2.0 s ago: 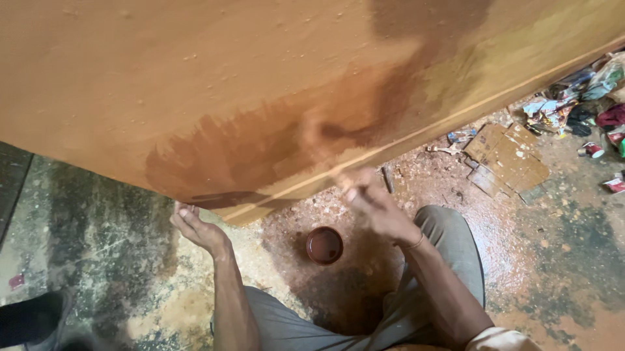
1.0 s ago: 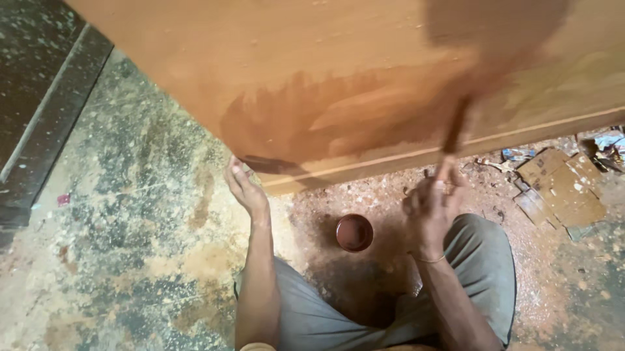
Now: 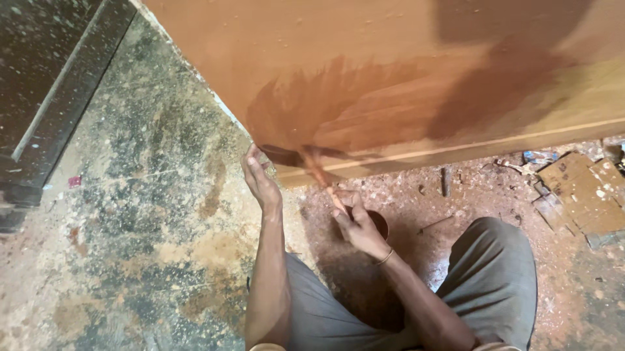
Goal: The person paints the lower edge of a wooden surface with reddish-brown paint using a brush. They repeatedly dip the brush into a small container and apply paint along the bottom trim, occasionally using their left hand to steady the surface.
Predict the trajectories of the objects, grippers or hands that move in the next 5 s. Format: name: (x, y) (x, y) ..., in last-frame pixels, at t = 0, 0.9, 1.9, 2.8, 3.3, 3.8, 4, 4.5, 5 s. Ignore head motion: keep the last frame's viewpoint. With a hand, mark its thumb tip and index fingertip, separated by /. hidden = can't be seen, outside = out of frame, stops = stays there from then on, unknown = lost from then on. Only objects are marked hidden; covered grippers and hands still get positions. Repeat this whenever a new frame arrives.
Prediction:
paintbrush with wooden handle: (322, 179) (368, 174) (331, 140) (400, 220) (382, 237) (394, 232) stops
left hand: (249, 158)/(254, 143) (254, 158)/(261, 140) (257, 160)/(264, 139) (256, 170)/(257, 146) (257, 170)/(258, 146) (254, 165)/(259, 141) stops
right hand: (336, 212)/(337, 198) (367, 200)/(373, 187) (353, 194)/(347, 165) (424, 237)/(417, 225) (384, 241)/(383, 239) (404, 252)/(398, 233) (419, 249)/(410, 235) stops

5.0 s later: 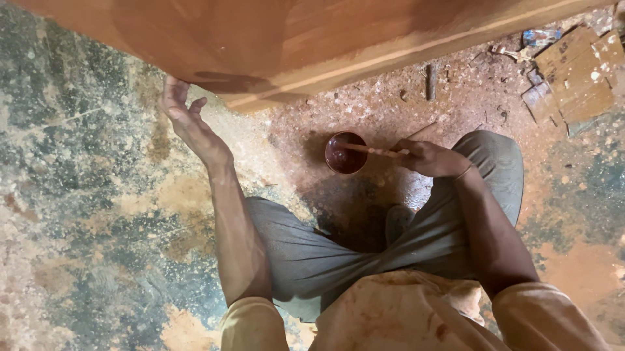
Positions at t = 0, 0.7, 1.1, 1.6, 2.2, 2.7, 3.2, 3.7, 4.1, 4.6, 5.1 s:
paintbrush with wooden handle: (371, 150) (372, 153) (371, 156) (365, 144) (399, 82) (271, 122) (236, 131) (400, 87) (362, 91) (402, 86) (384, 91)
left hand: (173, 112)/(174, 74) (173, 114)/(175, 77) (173, 114)/(176, 77) (175, 115)/(175, 85) (174, 111)/(178, 83) (177, 113)/(181, 90) (180, 134)/(175, 113) (168, 89)/(174, 74) (187, 105)/(191, 89) (201, 115)/(204, 98) (207, 111)/(209, 96)
right hand: (398, 162)/(391, 153) (395, 165)/(390, 154) (394, 164)/(390, 155) (395, 157)/(385, 146) (408, 106)/(407, 91) (277, 149)/(278, 148) (253, 145)/(249, 137) (415, 113)/(410, 95) (366, 119)/(362, 116) (407, 102)/(406, 98) (384, 112)/(384, 107)

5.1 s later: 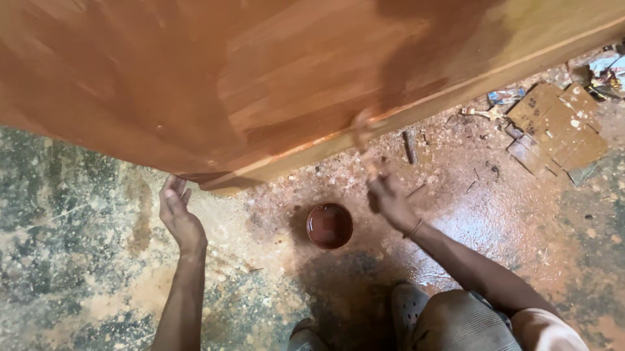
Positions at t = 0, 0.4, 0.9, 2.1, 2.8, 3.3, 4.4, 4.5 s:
paintbrush with wooden handle: (366, 151) (433, 121) (399, 132) (373, 139) (232, 191) (244, 177) (256, 199) (235, 198)
left hand: (167, 191)/(175, 174) (164, 192)/(170, 175) (164, 189)/(172, 176) (163, 186)/(170, 175) (145, 191)/(172, 172) stops
right hand: (370, 174)/(370, 168) (444, 143)/(443, 132) (410, 151)/(407, 151) (388, 177)/(385, 159) (273, 221)/(264, 211) (260, 213)/(255, 197) (293, 219)/(282, 212) (271, 207)/(262, 202)

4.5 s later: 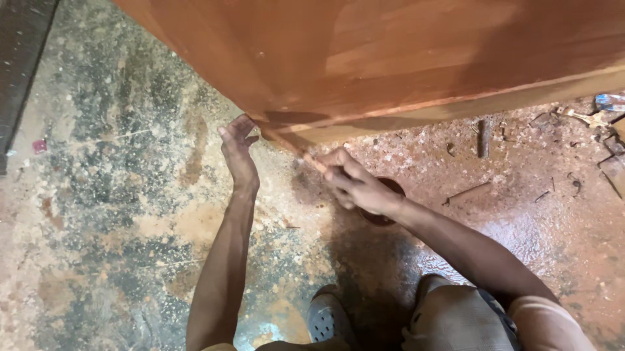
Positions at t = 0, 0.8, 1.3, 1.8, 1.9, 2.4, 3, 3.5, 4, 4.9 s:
paintbrush with wooden handle: (304, 155) (305, 152) (400, 154) (421, 141) (468, 139) (416, 148) (545, 141) (319, 167) (436, 145) (413, 144)
left hand: (221, 130)/(247, 117) (218, 128)/(247, 114) (219, 128)/(247, 116) (220, 125)/(245, 116) (221, 126)/(239, 113) (231, 132)/(239, 120) (229, 130)/(240, 123) (229, 131)/(252, 123) stops
right hand: (337, 173)/(328, 166) (327, 170)/(323, 159) (414, 180)/(412, 179) (432, 166)/(431, 150) (474, 160)/(474, 150) (408, 185)/(411, 179) (540, 162)/(539, 148) (341, 194)/(335, 173) (432, 170)/(431, 164) (413, 172)/(397, 184)

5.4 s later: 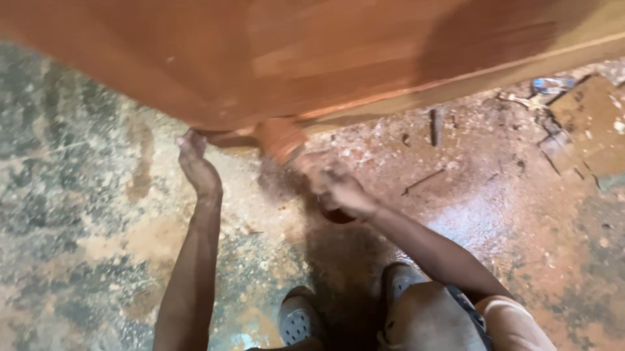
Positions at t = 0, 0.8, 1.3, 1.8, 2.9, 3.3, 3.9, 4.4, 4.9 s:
paintbrush with wooden handle: (296, 157) (353, 164) (567, 106) (447, 123) (564, 106) (439, 121) (395, 144) (495, 91) (547, 91)
left hand: (178, 141)/(197, 125) (179, 139)/(191, 133) (182, 146)/(193, 133) (177, 143)/(192, 137) (182, 143)/(194, 135) (180, 142)/(189, 132) stops
right hand: (314, 182)/(305, 165) (382, 179)/(370, 173) (562, 115)/(561, 111) (469, 153)/(462, 136) (553, 118)/(559, 112) (454, 146)/(449, 130) (419, 168)/(409, 154) (485, 122)/(492, 109) (542, 115)/(544, 104)

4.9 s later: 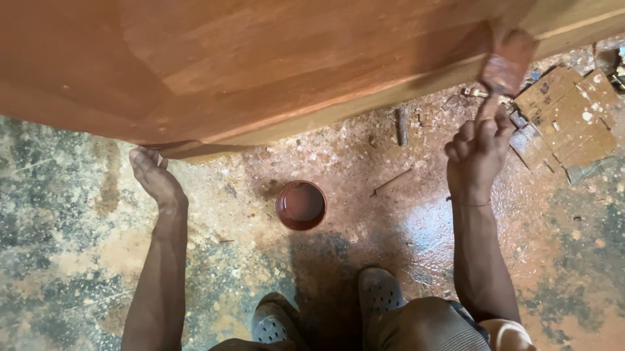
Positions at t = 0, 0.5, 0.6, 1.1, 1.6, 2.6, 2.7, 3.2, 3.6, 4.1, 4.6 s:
paintbrush with wooden handle: (496, 90) (377, 111) (429, 89) (349, 132) (479, 80) (322, 129) (337, 120) (407, 86) (383, 101) (294, 154) (417, 109)
right hand: (491, 115)/(494, 102) (395, 147)/(394, 128) (429, 125)/(435, 110) (370, 158)/(368, 141) (468, 109)/(471, 101) (343, 164)/(343, 143) (354, 161)/(356, 135) (396, 129)/(395, 120) (381, 140)/(387, 127) (321, 174)/(315, 158) (418, 133)/(420, 129)

